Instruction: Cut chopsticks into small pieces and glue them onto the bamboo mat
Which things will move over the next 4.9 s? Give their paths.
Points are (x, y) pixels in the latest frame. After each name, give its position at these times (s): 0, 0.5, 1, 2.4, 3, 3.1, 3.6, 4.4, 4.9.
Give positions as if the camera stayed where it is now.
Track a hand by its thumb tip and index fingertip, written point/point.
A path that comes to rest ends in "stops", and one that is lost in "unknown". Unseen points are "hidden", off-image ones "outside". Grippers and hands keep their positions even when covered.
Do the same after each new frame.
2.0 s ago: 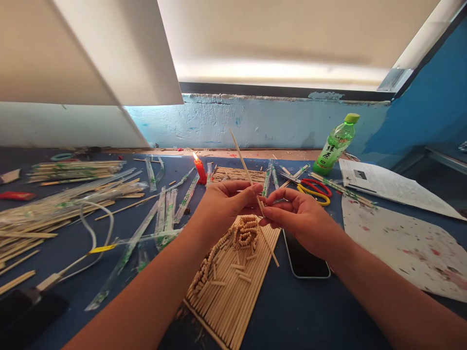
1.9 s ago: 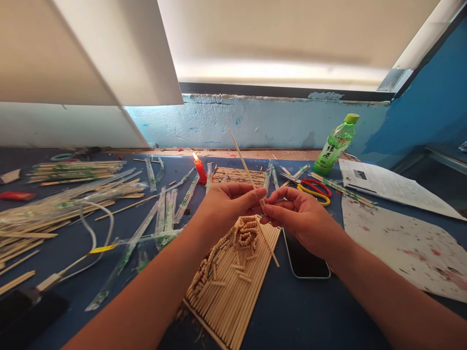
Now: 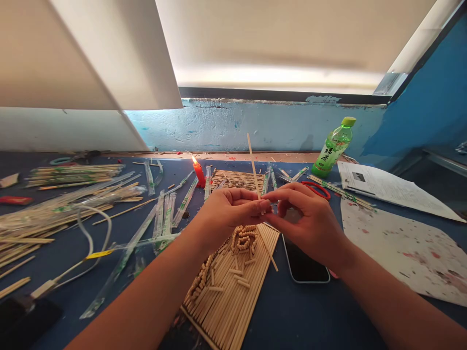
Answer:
long bamboo chopstick: (254, 171) (251, 166) (246, 159) (260, 167) (272, 175) (272, 175) (272, 176) (269, 172) (257, 160)
scissors with yellow and red handles: (307, 186) (307, 186) (302, 188) (291, 183) (286, 190) (286, 190) (285, 192) (284, 194) (299, 217)
left hand: (272, 205)/(264, 204) (272, 206)/(264, 208) (268, 202)/(263, 204) (274, 217)/(273, 218) (280, 227)/(280, 224) (280, 228)/(280, 224) (280, 230)/(281, 229) (277, 228)/(276, 227) (266, 210)/(250, 193)
right hand: (265, 215)/(263, 201) (265, 217)/(263, 203) (300, 192)/(294, 186) (277, 210)/(278, 197) (269, 220)/(274, 200) (269, 218)/(274, 200) (268, 223)/(274, 202) (272, 220)/(274, 201) (296, 239)/(293, 223)

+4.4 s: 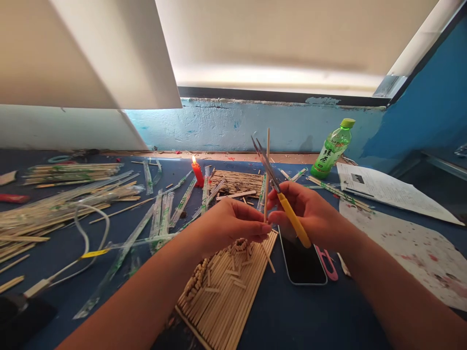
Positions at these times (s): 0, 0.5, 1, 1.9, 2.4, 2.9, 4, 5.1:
long bamboo chopstick: (267, 173) (256, 160) (263, 177) (266, 181) (279, 161) (275, 160) (278, 164) (279, 163)
scissors with yellow and red handles: (281, 195) (297, 218) (299, 231) (299, 233) (296, 211) (287, 215) (283, 220) (279, 218)
left hand: (274, 229)/(273, 228) (264, 211)/(248, 194) (266, 226)/(242, 186) (267, 230)/(252, 192) (257, 208)/(261, 207) (261, 195)/(264, 202) (260, 194)/(264, 202) (259, 194)/(257, 202)
right hand: (270, 221)/(272, 202) (293, 240)/(291, 224) (290, 251)/(288, 239) (293, 251)/(293, 247) (284, 228)/(287, 223) (277, 230)/(283, 226) (280, 231)/(286, 231) (273, 227)/(279, 229)

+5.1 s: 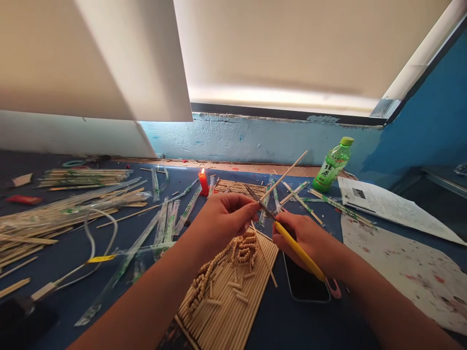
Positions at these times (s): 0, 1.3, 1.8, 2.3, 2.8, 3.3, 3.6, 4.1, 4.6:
long bamboo chopstick: (282, 177) (287, 178) (275, 169) (276, 172) (315, 193) (324, 204) (310, 190) (282, 174) (282, 165)
scissors with yellow and red handles: (282, 229) (282, 230) (294, 209) (308, 202) (326, 202) (326, 202) (326, 202) (308, 204) (306, 198)
left hand: (263, 205)/(261, 213) (262, 209)/(263, 211) (260, 201)/(258, 209) (264, 206)/(262, 216) (270, 217)/(269, 232) (264, 210)/(269, 208) (271, 212)/(270, 224) (267, 206)/(268, 212) (260, 198)/(262, 201)
right hand: (275, 239)/(281, 241) (272, 237)/(284, 243) (278, 217)/(285, 216) (309, 206)/(315, 203) (286, 202)/(274, 210) (292, 200)/(278, 201) (293, 195)/(279, 197) (312, 206)/(315, 201) (297, 212)/(294, 189)

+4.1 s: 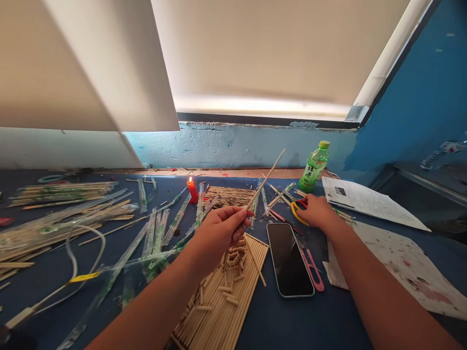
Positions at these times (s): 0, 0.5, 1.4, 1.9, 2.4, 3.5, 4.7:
long bamboo chopstick: (265, 180) (264, 171) (274, 182) (275, 185) (266, 186) (269, 186) (270, 184)
scissors with yellow and red handles: (294, 205) (288, 200) (266, 227) (266, 228) (264, 229) stops
left hand: (252, 210)/(254, 216) (245, 203)/(248, 205) (251, 209)/(252, 219) (248, 209)/(250, 225) stops
right hand: (298, 207)/(301, 202) (283, 213)/(280, 192) (269, 246)/(247, 225) (263, 249)/(255, 239) (265, 244)/(257, 241) (266, 244)/(254, 237) (255, 240)/(253, 236)

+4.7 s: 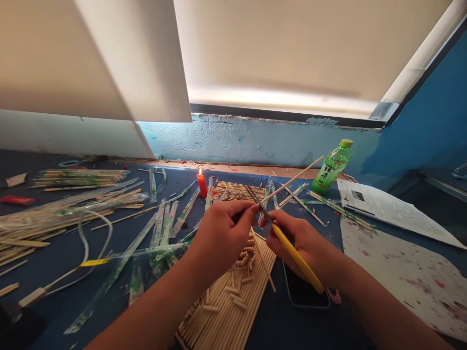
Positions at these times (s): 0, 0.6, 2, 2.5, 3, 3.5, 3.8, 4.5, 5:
long bamboo chopstick: (289, 182) (287, 182) (295, 179) (285, 184) (282, 186) (290, 192) (286, 187) stops
left hand: (260, 211)/(261, 227) (257, 212)/(260, 225) (254, 210)/(259, 221) (256, 211)/(262, 224) (260, 208)/(265, 220) (263, 213)/(265, 224) (262, 213)/(263, 229) (265, 210)/(260, 218) (265, 214)/(263, 214)

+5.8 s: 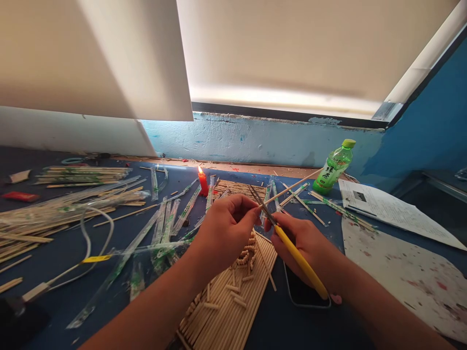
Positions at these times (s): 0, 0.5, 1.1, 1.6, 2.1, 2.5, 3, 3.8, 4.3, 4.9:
long bamboo chopstick: (289, 189) (289, 193) (292, 186) (293, 174) (270, 160) (285, 183) (316, 199) (320, 210) (306, 203) (303, 204)
scissors with yellow and red handles: (282, 235) (282, 234) (281, 234) (282, 228) (303, 200) (308, 204) (322, 207) stops
left hand: (264, 210)/(263, 216) (258, 213)/(261, 215) (259, 212)/(262, 214) (267, 205)/(268, 216) (253, 195)/(257, 202) (259, 205)/(264, 216) (274, 219)/(270, 236) (262, 209)/(266, 213) (275, 207)/(282, 239) (275, 210)/(285, 241)
right hand: (271, 239)/(269, 240) (263, 236)/(262, 234) (266, 237)/(268, 238) (266, 240)/(267, 219) (296, 208)/(299, 194) (309, 206)/(314, 197) (294, 198)/(281, 206) (296, 205)/(283, 198) (289, 202)/(284, 214) (287, 204)/(281, 215)

